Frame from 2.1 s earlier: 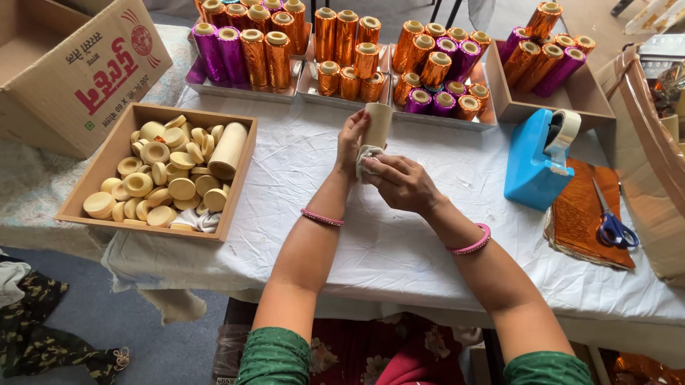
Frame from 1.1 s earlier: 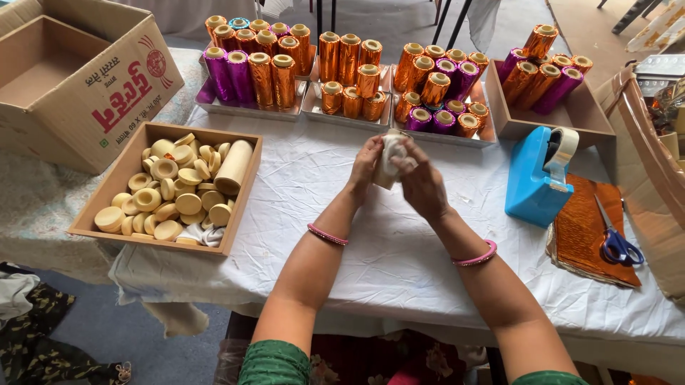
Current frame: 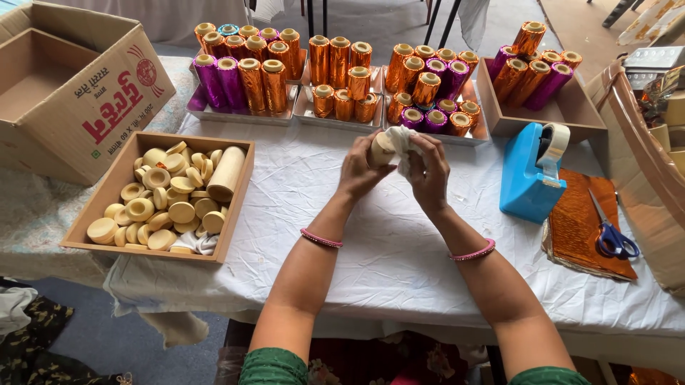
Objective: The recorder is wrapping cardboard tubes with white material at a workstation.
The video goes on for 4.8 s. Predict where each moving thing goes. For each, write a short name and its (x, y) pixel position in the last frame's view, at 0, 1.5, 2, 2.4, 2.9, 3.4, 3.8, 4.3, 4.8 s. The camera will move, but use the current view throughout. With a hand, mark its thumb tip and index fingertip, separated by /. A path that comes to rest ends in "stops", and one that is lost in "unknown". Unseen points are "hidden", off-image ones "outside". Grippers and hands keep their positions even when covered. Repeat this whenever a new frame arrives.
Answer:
plain beige cardboard tube: (381, 150) (374, 149) (381, 152) (388, 153) (379, 145) (369, 148) (385, 155) (378, 150) (351, 145)
white wiping cloth: (402, 145) (395, 149) (400, 148) (391, 151) (379, 155) (377, 162) (385, 164) (379, 165) (391, 162)
left hand: (396, 166)/(381, 129) (382, 151)/(384, 125) (384, 150)/(390, 121) (383, 153)/(399, 125) (354, 132)/(383, 138) (358, 132)/(378, 136) (375, 136)/(398, 143) (367, 136)/(390, 139) (333, 131)/(333, 128)
right hand: (412, 151)/(413, 137) (400, 160)/(405, 139) (403, 160)/(397, 149) (400, 156)/(397, 140) (379, 182)/(370, 169) (379, 183)/(370, 178) (384, 175)/(381, 154) (378, 183)/(376, 158) (395, 170)/(396, 166)

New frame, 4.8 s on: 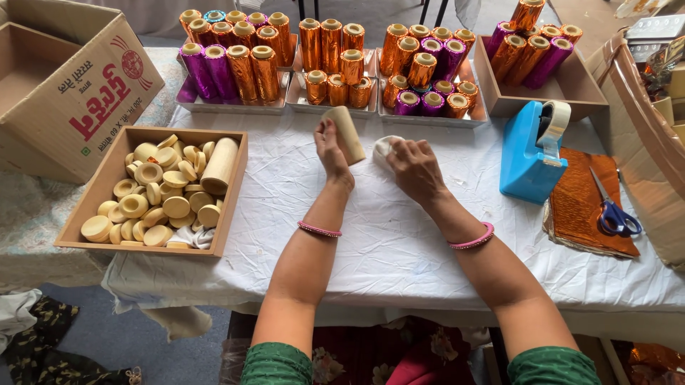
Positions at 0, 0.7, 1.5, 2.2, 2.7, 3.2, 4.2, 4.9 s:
plain beige cardboard tube: (346, 136) (365, 135) (389, 150) (367, 134) (367, 135) (362, 135) (370, 134) (377, 144)
white wiping cloth: (386, 151) (371, 149) (412, 138) (372, 163) (371, 162) (367, 166) (374, 160) (387, 142)
left hand: (327, 122)/(328, 118) (347, 120)/(360, 119) (391, 135)/(397, 131) (345, 121)/(363, 118) (348, 123)/(361, 119) (343, 121)/(355, 119) (352, 122)/(363, 118) (360, 122)/(393, 129)
right hand: (391, 159)/(392, 155) (378, 172)/(368, 165) (411, 134)/(418, 116) (370, 180)/(363, 166) (371, 177)/(361, 163) (369, 178)/(359, 166) (374, 172)/(367, 158) (374, 154)/(382, 136)

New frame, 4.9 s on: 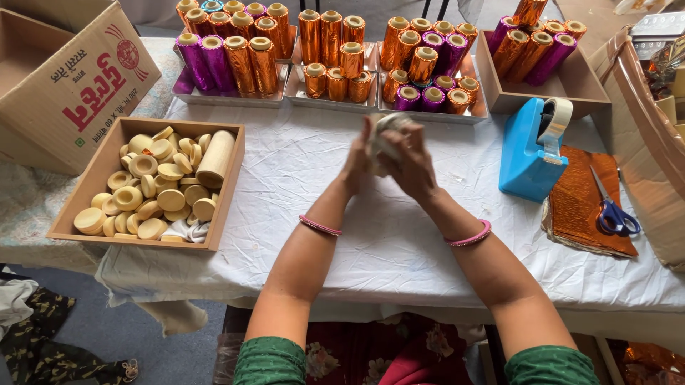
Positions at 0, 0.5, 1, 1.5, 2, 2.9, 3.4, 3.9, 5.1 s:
plain beige cardboard tube: (380, 141) (356, 133) (364, 139) (375, 139) (376, 137) (384, 143) stops
white wiping cloth: (390, 139) (380, 150) (372, 131) (387, 143) (394, 140) (409, 137) (383, 141) (388, 141) (389, 138)
left hand: (362, 119)/(396, 126) (333, 116)/(355, 110) (348, 123)/(375, 123) (387, 147)/(377, 122) (385, 144)/(382, 121) (393, 156)/(392, 129) (393, 145)/(385, 123) (392, 149)/(386, 126) (388, 151)/(386, 127)
right hand: (377, 152)/(385, 133) (377, 164)/(379, 147) (365, 169)/(362, 137) (385, 155)/(382, 140) (393, 148)/(389, 135) (409, 131)/(410, 118) (385, 157)/(384, 154) (394, 151)/(389, 142) (395, 149)/(392, 140)

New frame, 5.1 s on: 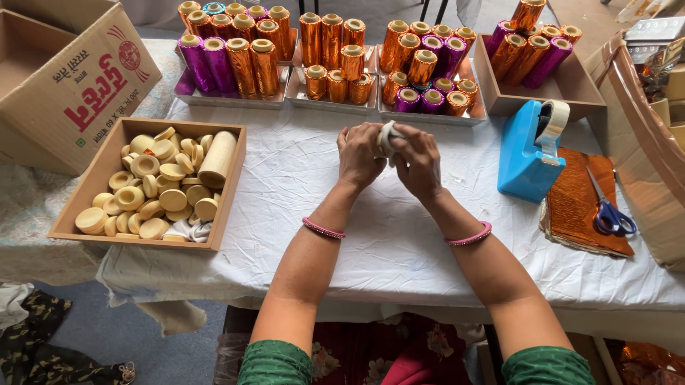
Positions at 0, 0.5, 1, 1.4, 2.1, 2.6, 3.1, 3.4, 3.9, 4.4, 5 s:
plain beige cardboard tube: (380, 142) (381, 140) (380, 141) (381, 140) (381, 142) (381, 144) (385, 143) (382, 142) (383, 128) (387, 146) (375, 137)
white wiping cloth: (389, 139) (384, 150) (388, 138) (390, 144) (392, 140) (391, 144) (404, 134) (391, 138) (410, 128) (412, 119) (373, 156)
left hand: (387, 152)/(386, 127) (391, 148)/(386, 126) (383, 152)/(385, 126) (388, 150)/(386, 127) (391, 152)/(387, 117) (396, 156)/(390, 127) (391, 157)/(387, 127) (393, 154)/(388, 124) (401, 140)/(374, 107) (379, 127)/(385, 122) (356, 124)/(367, 124)
right hand: (395, 150)/(391, 141) (390, 161)/(391, 160) (393, 149)/(393, 142) (396, 155)/(396, 153) (398, 150)/(399, 145) (396, 152)/(396, 149) (408, 144)/(407, 137) (398, 150)/(399, 144) (415, 135)/(414, 130) (413, 138)/(410, 121) (385, 168)/(377, 160)

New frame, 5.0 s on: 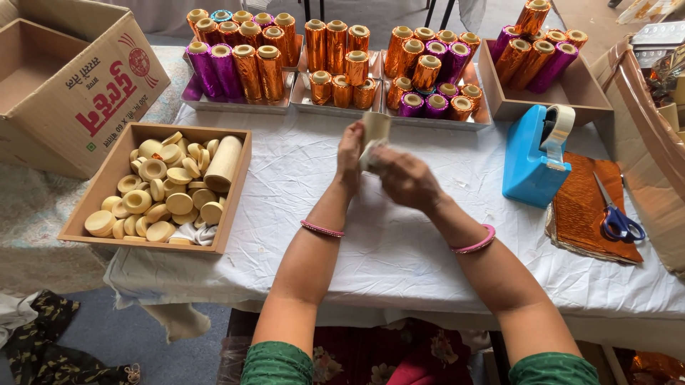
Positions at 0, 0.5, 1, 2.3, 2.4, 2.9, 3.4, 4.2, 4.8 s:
plain beige cardboard tube: (375, 138) (372, 137) (373, 138) (388, 148) (377, 140) (389, 138) (392, 146) (368, 142) (388, 154)
white wiping cloth: (372, 157) (369, 161) (363, 172) (407, 126) (398, 131) (418, 122) (418, 116) (381, 130) (409, 124)
left hand: (356, 125)/(367, 125) (353, 123)/(362, 122) (358, 124)/(365, 123) (392, 139)/(392, 130) (379, 131)/(377, 120) (384, 122)/(388, 112) (396, 132)/(398, 128) (354, 122)/(368, 117) (390, 138)/(395, 129)
right hand: (384, 168)/(376, 161) (373, 181)/(367, 172) (363, 196)/(358, 176) (400, 145)/(408, 120) (394, 151)/(400, 129) (397, 152)/(416, 117) (419, 130)/(422, 113) (364, 173)/(362, 158) (412, 138)/(416, 117)

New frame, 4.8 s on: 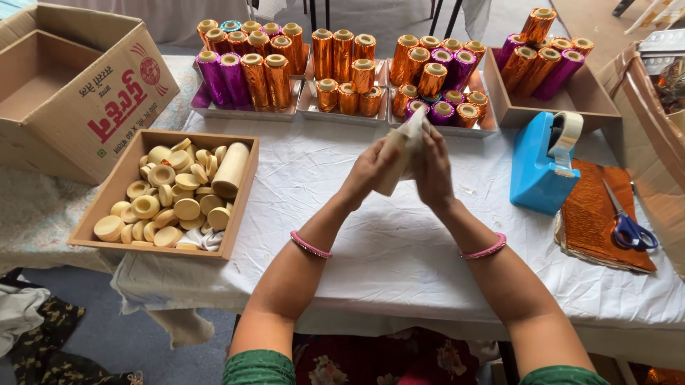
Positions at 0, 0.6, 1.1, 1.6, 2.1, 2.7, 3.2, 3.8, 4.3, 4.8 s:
plain beige cardboard tube: (392, 164) (376, 156) (397, 169) (367, 152) (345, 142) (395, 167) (352, 140) (408, 170) (393, 165) (394, 162)
white wiping cloth: (412, 135) (403, 137) (430, 175) (430, 175) (411, 192) (389, 213) (390, 186) (437, 143) (411, 152) (414, 148)
left hand: (394, 149)/(399, 139) (385, 166)/(379, 141) (395, 162)/(403, 146) (385, 150)/(385, 130) (347, 127)/(341, 126) (391, 153)/(403, 155) (344, 131)/(347, 130) (410, 163)/(415, 157) (392, 175)/(392, 148) (395, 178)/(403, 143)
right hand: (416, 148)/(419, 128) (385, 170)/(384, 153) (336, 267)/(296, 261) (361, 209)/(362, 158) (405, 183)/(406, 163) (381, 198)/(386, 144) (384, 203)/(375, 177) (432, 146)/(434, 124) (404, 148)/(406, 140) (426, 140)/(411, 121)

